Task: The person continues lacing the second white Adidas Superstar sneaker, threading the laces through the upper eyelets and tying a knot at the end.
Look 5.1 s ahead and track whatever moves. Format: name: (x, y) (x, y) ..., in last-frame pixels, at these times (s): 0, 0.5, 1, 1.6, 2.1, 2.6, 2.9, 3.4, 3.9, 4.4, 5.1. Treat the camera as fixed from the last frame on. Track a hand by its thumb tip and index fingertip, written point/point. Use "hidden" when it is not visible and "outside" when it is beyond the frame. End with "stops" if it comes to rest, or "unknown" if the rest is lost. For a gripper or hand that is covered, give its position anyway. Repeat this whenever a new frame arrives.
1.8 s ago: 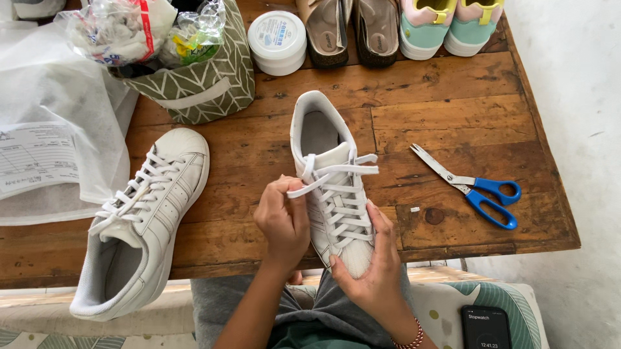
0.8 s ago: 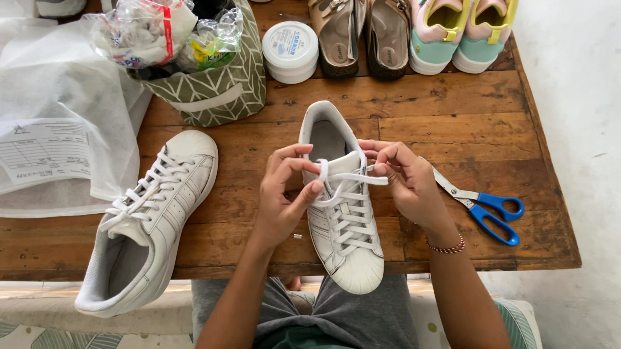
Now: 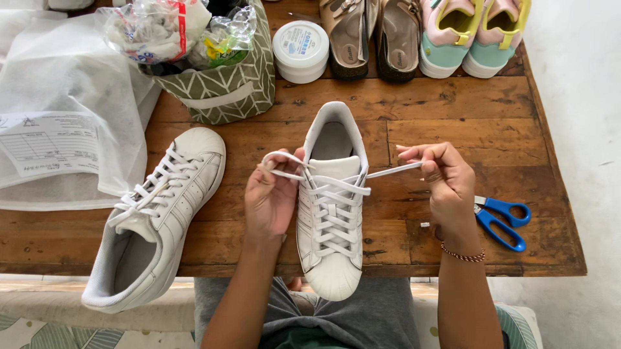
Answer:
white laced sneaker: (332, 200) (333, 197) (333, 200) (338, 198) (339, 199) (339, 199) (361, 199) (369, 223) stops
left hand: (263, 167)/(282, 161) (241, 156)/(263, 158) (306, 162)/(313, 153) (319, 173)/(324, 176) (346, 241)/(307, 160) (286, 171)/(291, 184) (368, 141)/(366, 159) (373, 197)/(348, 206) (369, 187)/(359, 193) (373, 185)/(374, 177) (407, 174)/(418, 153)
right hand: (429, 158)/(423, 168) (435, 158)/(428, 174) (335, 172)/(339, 157) (352, 167)/(351, 174) (343, 231)/(374, 155) (398, 202)/(397, 215) (386, 274)/(396, 272) (397, 183)/(393, 179) (374, 208)/(381, 195) (385, 194)/(387, 187) (380, 184)/(377, 185)

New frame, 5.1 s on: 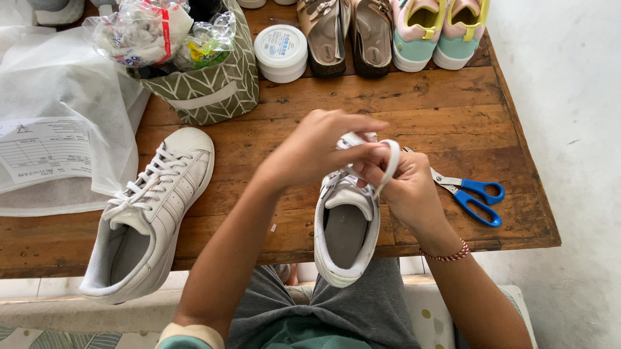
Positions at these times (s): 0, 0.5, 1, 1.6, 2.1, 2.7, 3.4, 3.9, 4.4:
left hand: (377, 150)/(387, 131) (346, 166)/(343, 160) (355, 172)/(362, 164) (359, 163)/(348, 118) (360, 161)/(355, 161) (331, 189)/(325, 185) (326, 207)/(321, 201) (320, 201)/(317, 198) (321, 193)/(310, 190)
right hand: (356, 163)/(354, 165) (363, 176)/(360, 162) (354, 179)/(362, 174) (365, 164)/(364, 166) (352, 169)/(364, 170) (399, 175)/(399, 183) (346, 175)/(343, 158) (353, 195)/(351, 192) (352, 192)/(352, 187)

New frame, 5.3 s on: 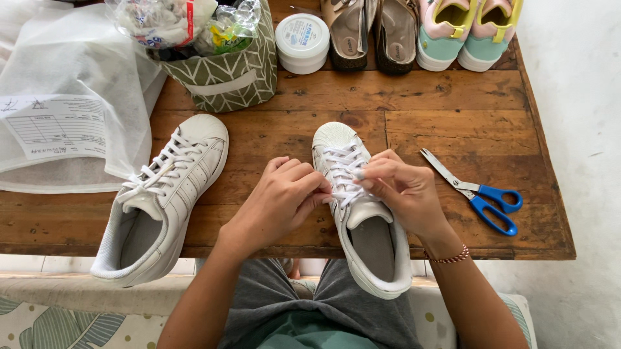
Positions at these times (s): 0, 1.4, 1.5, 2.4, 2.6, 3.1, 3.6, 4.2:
left hand: (329, 197)/(320, 195) (359, 188)/(352, 182) (358, 188)/(350, 183) (356, 187)/(355, 170) (347, 195)/(349, 165) (355, 184)/(356, 170) (356, 184)/(355, 173) (368, 234)/(341, 158)
right hand: (360, 184)/(358, 178) (363, 185)/(363, 182) (356, 197)/(365, 174) (366, 182)/(365, 187) (364, 184)/(364, 187) (385, 195)/(382, 193) stops

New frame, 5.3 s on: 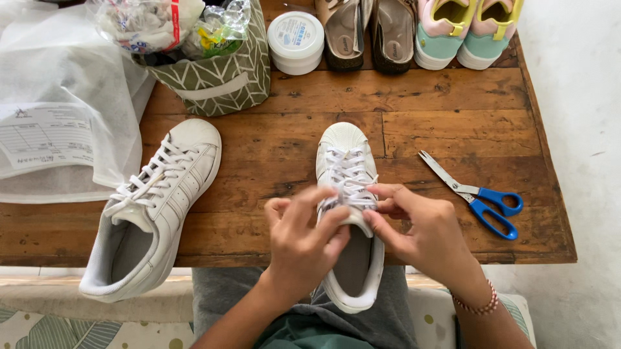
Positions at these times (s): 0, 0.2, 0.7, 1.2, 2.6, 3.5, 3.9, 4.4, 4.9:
left hand: (346, 216)/(347, 215) (360, 208)/(353, 221) (338, 191)/(337, 182) (350, 173)/(337, 181) (349, 147)/(341, 160) (362, 171)/(359, 175) (359, 157)/(357, 167) (329, 148)/(330, 159) (320, 156)/(323, 167)
right hand: (368, 219)/(370, 190) (375, 216)/(373, 194) (343, 205)/(345, 193) (354, 196)/(354, 191) (358, 207)/(361, 198) (357, 187)/(364, 179) (350, 205)/(356, 201) (359, 207)/(361, 202) (356, 193)/(363, 189)

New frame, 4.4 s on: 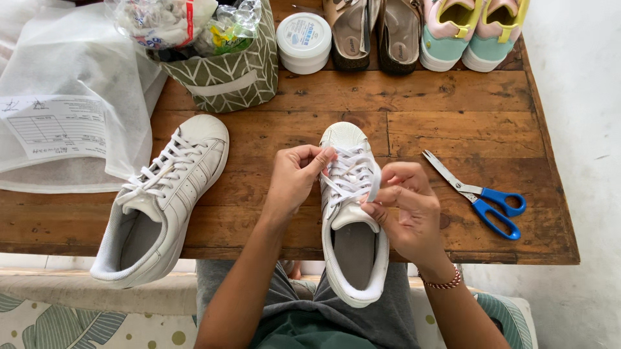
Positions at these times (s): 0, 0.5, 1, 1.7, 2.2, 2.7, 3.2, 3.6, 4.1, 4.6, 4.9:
left hand: (334, 146)/(335, 157) (325, 153)/(328, 164) (321, 147)/(321, 160) (396, 160)/(397, 152) (357, 191)/(350, 187) (351, 194)/(346, 189) (347, 199)/(343, 199) (350, 197)/(342, 192) (343, 195)/(337, 194) (343, 191)/(344, 190) (346, 189)/(346, 191)
right hand: (362, 202)/(364, 198) (360, 189)/(366, 185) (358, 195)/(365, 190) (357, 203)/(362, 203) (357, 192)/(358, 194) (356, 193)/(357, 194) (356, 188)/(362, 191) (347, 204)/(352, 189) (352, 198)/(357, 194) (354, 198)/(357, 195) (356, 191)/(362, 186)

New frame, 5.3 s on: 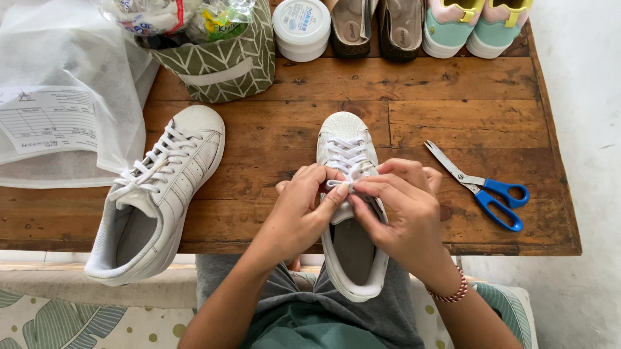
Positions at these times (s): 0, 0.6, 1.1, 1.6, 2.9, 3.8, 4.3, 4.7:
left hand: (348, 186)/(347, 185) (344, 187)/(342, 200) (340, 177)/(330, 195) (351, 194)/(346, 183) (352, 185)/(352, 192) (349, 187)/(342, 192) (348, 186)/(342, 187) (342, 181)/(338, 184)
right hand: (350, 197)/(354, 193) (353, 196)/(355, 193) (348, 198)/(350, 198) (359, 195)/(358, 193) (355, 195)/(365, 202) (350, 202)/(360, 213) (353, 213)/(359, 216) (359, 219)/(365, 222)

